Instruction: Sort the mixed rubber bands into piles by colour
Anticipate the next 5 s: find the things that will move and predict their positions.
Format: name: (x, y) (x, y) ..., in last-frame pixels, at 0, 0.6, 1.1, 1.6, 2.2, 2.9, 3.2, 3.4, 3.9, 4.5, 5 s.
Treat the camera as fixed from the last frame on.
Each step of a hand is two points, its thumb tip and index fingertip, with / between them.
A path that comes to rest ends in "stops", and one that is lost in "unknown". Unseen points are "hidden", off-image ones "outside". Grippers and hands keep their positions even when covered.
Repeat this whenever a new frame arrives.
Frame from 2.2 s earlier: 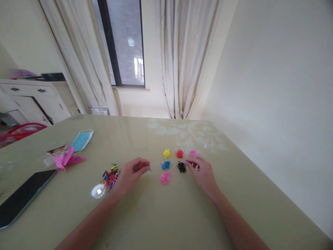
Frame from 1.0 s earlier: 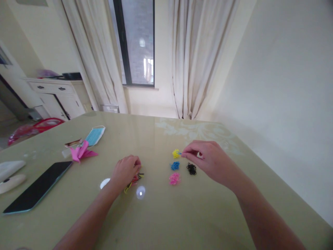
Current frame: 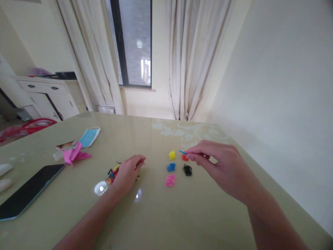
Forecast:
blue rubber band: (183, 151) (174, 165) hidden hidden hidden hidden hidden hidden hidden hidden hidden
red rubber band: hidden (154, 167) (163, 162) (183, 153) (187, 154) hidden hidden hidden hidden hidden hidden
yellow rubber band: hidden hidden hidden hidden hidden (156, 162) (177, 150) (178, 151) (175, 152) hidden hidden
black rubber band: hidden hidden hidden hidden hidden hidden hidden hidden hidden (153, 160) (162, 154)
left hand: (143, 161)/(146, 161) (154, 166)/(153, 165) (154, 167)/(153, 165) (134, 164)/(136, 167) (142, 161)/(144, 162) (154, 165)/(153, 164) (136, 165)/(138, 166) (135, 165)/(138, 167) (139, 160)/(143, 159) (152, 161)/(151, 158) (139, 174)/(140, 174)
right hand: (190, 155)/(186, 158) (176, 162)/(177, 165) (167, 162)/(164, 164) (192, 152)/(188, 158) (189, 150)/(189, 155) (161, 162)/(159, 163) (185, 152)/(183, 161) (187, 152)/(184, 162) (176, 151)/(176, 154) (156, 162)/(155, 159) (166, 154)/(165, 157)

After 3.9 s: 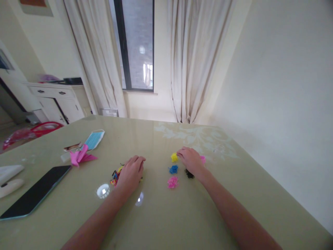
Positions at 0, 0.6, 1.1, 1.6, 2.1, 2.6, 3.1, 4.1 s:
black rubber band: hidden (156, 162) (164, 157) (180, 157) (190, 169) hidden hidden hidden
black rubber band: hidden hidden hidden hidden (148, 165) (157, 165) (165, 162) (179, 154)
left hand: (141, 163)/(146, 162) (154, 164)/(153, 160) (142, 177)/(142, 177) (142, 165)/(143, 168) (150, 162)/(148, 164) (155, 164)/(154, 164) (151, 165)/(151, 163) (145, 172)/(145, 173)
right hand: (178, 154)/(178, 157) (158, 165)/(157, 162) (168, 156)/(167, 159) (185, 157)/(183, 161) (194, 169)/(194, 171) (174, 168)/(178, 168) (169, 162)/(166, 165) (185, 155)/(182, 160)

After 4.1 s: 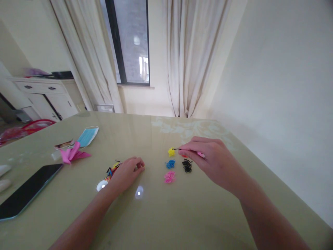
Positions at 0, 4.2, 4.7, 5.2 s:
black rubber band: (176, 149) (187, 160) stops
right hand: (181, 149)/(179, 155) (187, 162)/(190, 162) stops

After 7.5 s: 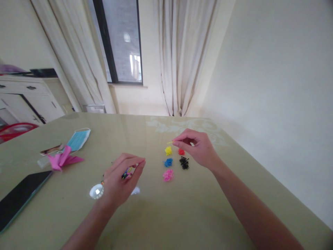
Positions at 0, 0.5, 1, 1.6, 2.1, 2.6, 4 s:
black rubber band: hidden hidden hidden hidden (151, 156) (163, 171) (183, 159)
right hand: (174, 143)/(174, 144) (171, 147)/(171, 148) (172, 147)/(170, 148) (172, 148)/(170, 150) (172, 161)/(169, 160) (164, 173)/(162, 172) (185, 159)/(184, 158)

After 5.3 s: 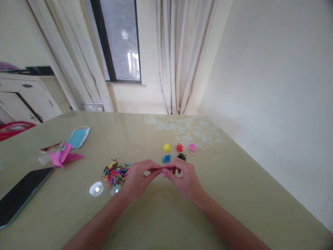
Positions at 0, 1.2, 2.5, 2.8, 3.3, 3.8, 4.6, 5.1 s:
pink rubber band: hidden hidden (188, 151) (186, 154) (166, 168) hidden hidden hidden
blue rubber band: hidden hidden hidden hidden hidden (145, 158) (182, 153) (173, 138)
left hand: (162, 170)/(164, 170) (143, 156)/(145, 158) (128, 167)/(130, 169) (131, 165)/(132, 167) (133, 164)/(136, 164) (145, 159)/(146, 160) (154, 159)/(153, 158) (151, 159)/(152, 160)
right hand: (164, 170)/(162, 170) (168, 167)/(165, 167) (189, 152)/(188, 150) (187, 155)/(188, 153) (165, 167)/(165, 167) (165, 167)/(165, 165) (182, 156)/(178, 155) (174, 141)/(171, 140)

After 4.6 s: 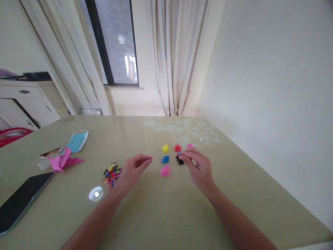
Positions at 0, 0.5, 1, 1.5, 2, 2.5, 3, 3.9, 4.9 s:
blue rubber band: (180, 153) (171, 139) (167, 158) hidden hidden hidden hidden hidden hidden
blue rubber band: (152, 160) (151, 161) (153, 160) (156, 163) (170, 145) (170, 144) (170, 146) hidden hidden
left hand: (153, 160)/(152, 160) (150, 161)/(151, 162) (152, 163)/(151, 162) (156, 166)/(155, 165) (133, 166)/(133, 168) (136, 166)/(134, 170) (138, 160)/(138, 164) (137, 165)/(139, 159) (150, 160)/(152, 163)
right hand: (180, 156)/(176, 156) (172, 142)/(169, 141) (167, 159)/(168, 159) (158, 163)/(158, 164) (173, 146)/(173, 147) (173, 146)/(174, 149) (171, 148)/(174, 150) (169, 152)/(171, 153) (158, 157)/(158, 159)

